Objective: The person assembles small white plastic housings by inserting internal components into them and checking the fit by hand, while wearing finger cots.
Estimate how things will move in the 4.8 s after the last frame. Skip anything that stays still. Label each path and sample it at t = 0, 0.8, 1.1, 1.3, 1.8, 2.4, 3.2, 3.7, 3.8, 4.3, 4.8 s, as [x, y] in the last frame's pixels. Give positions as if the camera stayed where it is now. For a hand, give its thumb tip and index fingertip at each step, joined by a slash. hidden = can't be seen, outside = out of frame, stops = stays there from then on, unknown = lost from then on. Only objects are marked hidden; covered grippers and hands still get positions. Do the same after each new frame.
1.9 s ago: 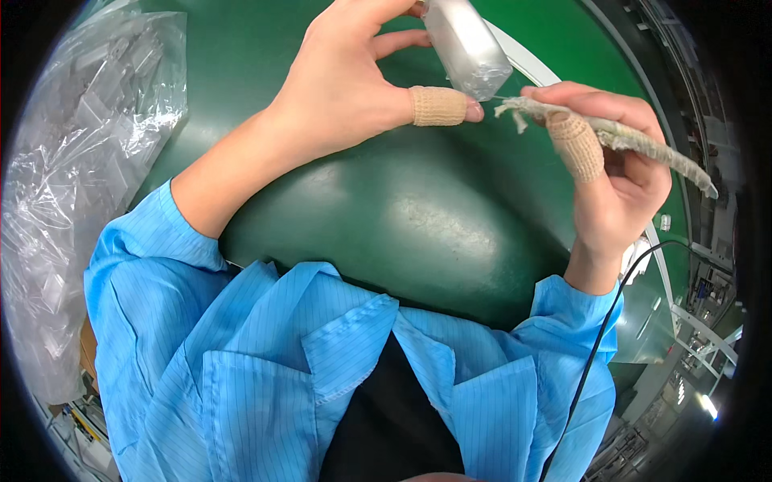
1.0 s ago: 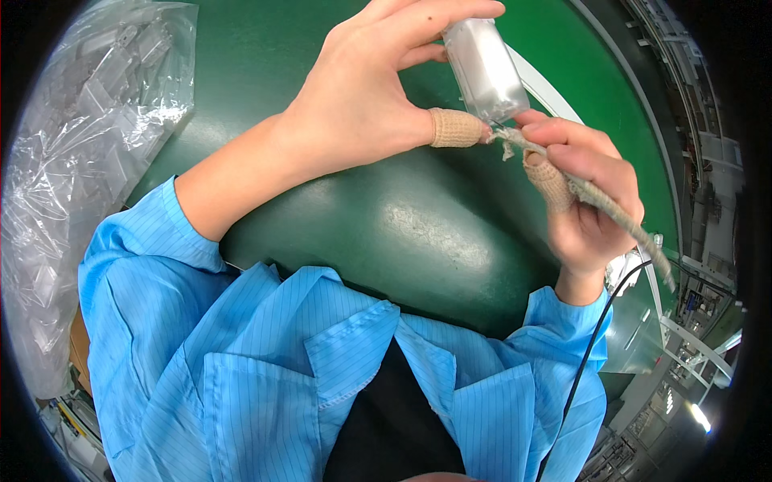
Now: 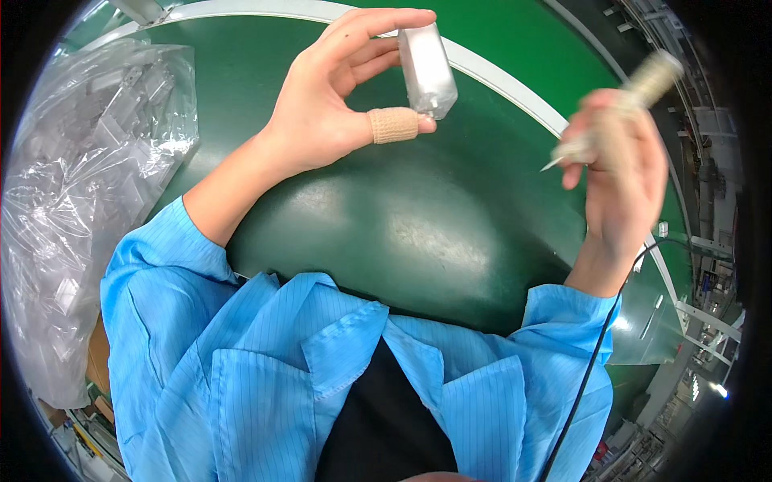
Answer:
white component in clear housing with wires: [427, 70] [462, 133] [460, 135] [441, 124] [426, 117] [431, 128] [430, 129] [424, 123] [426, 118] [454, 125] [442, 119]
tape-wrapped tweezers: [613, 116] [473, 182] stops
left hand: [427, 116]/[432, 17] [425, 171]/[476, 93] [434, 185]/[477, 100] [431, 164]/[470, 99] [442, 148]/[439, 88] [447, 171]/[439, 86] [440, 156]/[447, 97] [437, 147]/[443, 84] [431, 146]/[445, 70] [441, 146]/[481, 149] [444, 152]/[476, 89]
right hand: [585, 127]/[569, 110] [506, 128]/[505, 103] [503, 134]/[498, 104] [494, 137]/[488, 110] [472, 137]/[466, 113] [468, 146]/[462, 121] [464, 150]/[460, 123] [459, 147]/[459, 122] [463, 147]/[465, 119] [504, 130]/[471, 96] [473, 167]/[481, 107]

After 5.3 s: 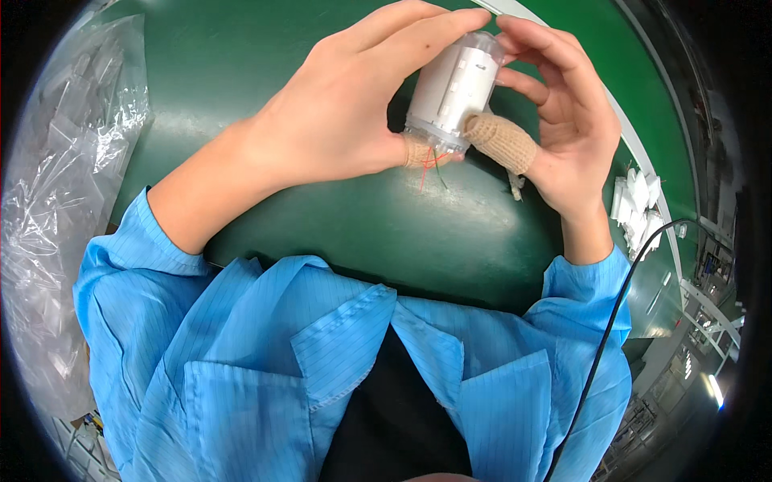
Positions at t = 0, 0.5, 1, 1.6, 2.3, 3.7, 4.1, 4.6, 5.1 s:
white component in clear housing with wires: [454, 93] [462, 104] [451, 127] [456, 125] [446, 119] [455, 103] [480, 97] [463, 100] [479, 27]
left hand: [423, 153]/[476, 19] [424, 118]/[483, 50] [420, 154]/[455, 68] [432, 168]/[470, 62] [417, 114]/[453, 67] [430, 151]/[486, 41] [436, 124]/[501, 30] [405, 106]/[473, 22] [486, 111]/outside
right hand: [472, 142]/[514, 18] [433, 189]/[492, 19] [430, 174]/[457, 62] [432, 202]/[464, 52] [428, 196]/[460, 52] [450, 156]/[467, 46] [462, 137]/[490, 33] [456, 132]/[486, 35] [465, 70]/outside

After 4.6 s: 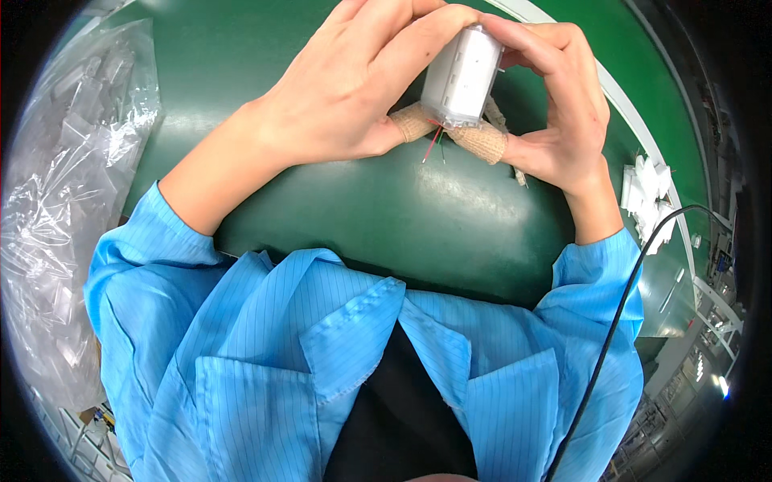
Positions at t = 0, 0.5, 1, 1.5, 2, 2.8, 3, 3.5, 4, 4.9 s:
white component in clear housing with wires: [461, 75] outside outside outside stops
clear plastic housing shell: hidden hidden hidden hidden hidden [335, 19] [349, 21] outside outside outside
left hand: [411, 93]/[470, 9] [487, 90]/outside [423, 62]/outside [130, 82]/[115, 57] [181, 55]/[175, 13] [363, 30]/outside [367, 37]/outside outside outside [421, 15]/outside
right hand: [460, 114]/[480, 17] [461, 48]/outside outside [432, 69]/[419, 42] [437, 71]/[429, 46] [438, 69]/[429, 42] [450, 7]/[436, 11] outside outside outside

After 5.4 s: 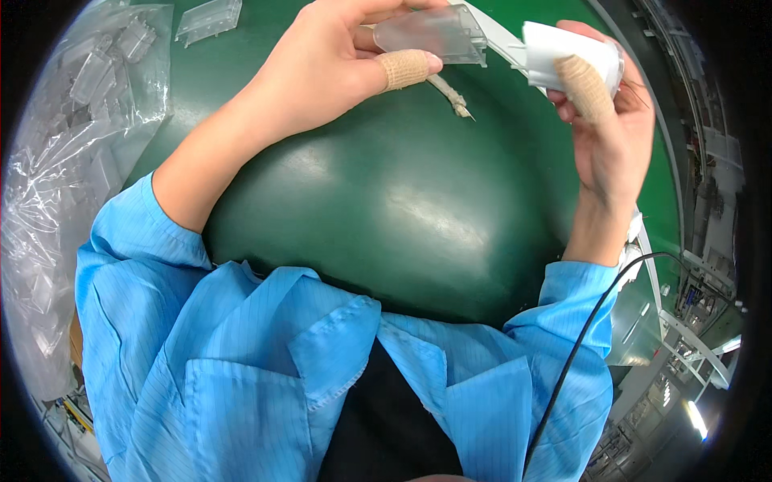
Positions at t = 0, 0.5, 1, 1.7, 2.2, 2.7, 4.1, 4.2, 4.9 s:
tape-wrapped tweezers: [444, 88] [444, 88] [444, 88] [444, 88] [444, 88] [444, 88] [444, 88] [444, 88] [567, 57]
clear plastic housing shell: [431, 36] [445, 76] [450, 63] [476, 83] [461, 68] [471, 87] [430, 15] [428, 14] [454, 56]
white inner component with wires: [572, 60] [530, 75] [525, 54] [516, 63] [461, 64] [470, 87] [430, 14] [428, 13] [451, 53]
left hand: [438, 64]/[456, 19] [457, 113]/[500, 66] [461, 97]/[503, 59] [454, 120]/[482, 22] [459, 90]/[462, 26] [458, 120]/[474, 56] [420, 43]/outside [418, 39]/outside [429, 137]/[482, 23]
right hand: [576, 72]/[562, 31] [531, 89]/[521, 45] [539, 70]/[526, 42] [545, 70]/[507, 62] [440, 132]/[488, 9] [451, 131]/[483, 46] [445, 90]/[449, 54] [444, 93]/[445, 55] [594, 79]/[552, 39]

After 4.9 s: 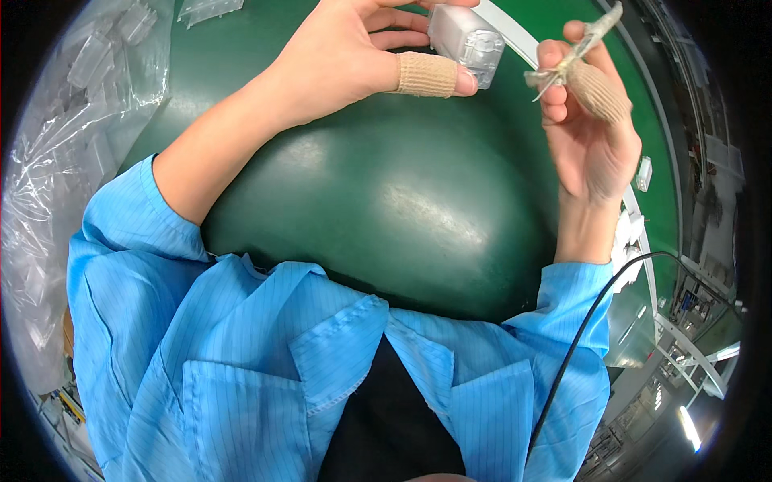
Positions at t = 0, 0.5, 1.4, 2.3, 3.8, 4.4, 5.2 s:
tape-wrapped tweezers: [578, 52] [606, 99] [606, 104] [436, 260] stops
clear plastic housing shell: [466, 45] [463, 45] [467, 41] [463, 72] [453, 87] [450, 74] [448, 82]
white inner component with wires: [463, 41] [461, 40] [467, 36] [468, 70] [461, 86] [457, 73] [452, 84]
left hand: [437, 125]/[495, 13] [436, 118]/[497, 18] [455, 105]/outside [437, 135]/[484, 48] [455, 100]/[472, 70] [447, 101]/[465, 72] [416, 110]/[442, 59]
right hand: [603, 76]/[561, 35] [530, 112]/[562, 67] [553, 111]/[582, 80] [502, 85]/[520, 62] [498, 122]/[502, 74] [494, 111]/[501, 58] [470, 116]/[484, 67]

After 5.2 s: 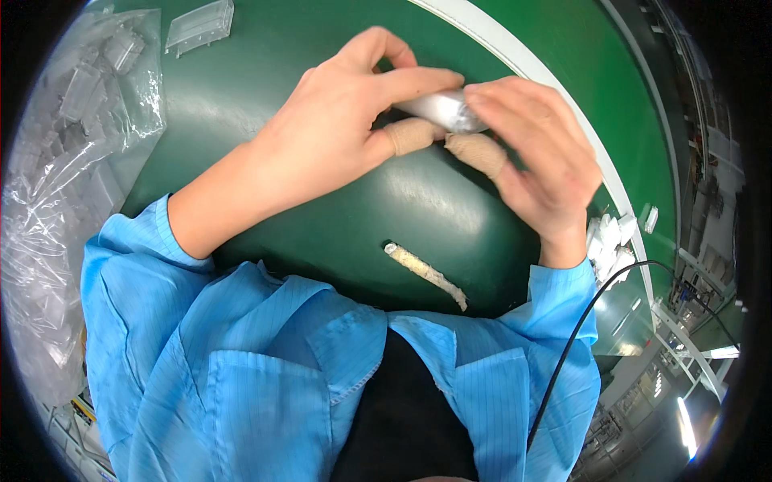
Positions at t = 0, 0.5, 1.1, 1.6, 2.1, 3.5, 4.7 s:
clear plastic housing shell: [442, 108] [438, 124] [460, 116] [453, 138] [450, 143] [462, 159] [456, 137]
white inner component with wires: [445, 110] [438, 124] [460, 118] [453, 140] [450, 145] [462, 161] [456, 139]
left hand: [411, 133]/[437, 80] [443, 182]/[451, 92] [445, 182]/[463, 61] [429, 185]/[462, 82] [416, 176]/[451, 85] [432, 179]/[471, 111] [436, 181]/[467, 141]
right hand: [461, 143]/[476, 100] [460, 215]/[466, 128] [435, 203]/[476, 52] [421, 211]/[460, 76] [417, 216]/[461, 79] [433, 211]/[478, 97] [442, 182]/[471, 82]

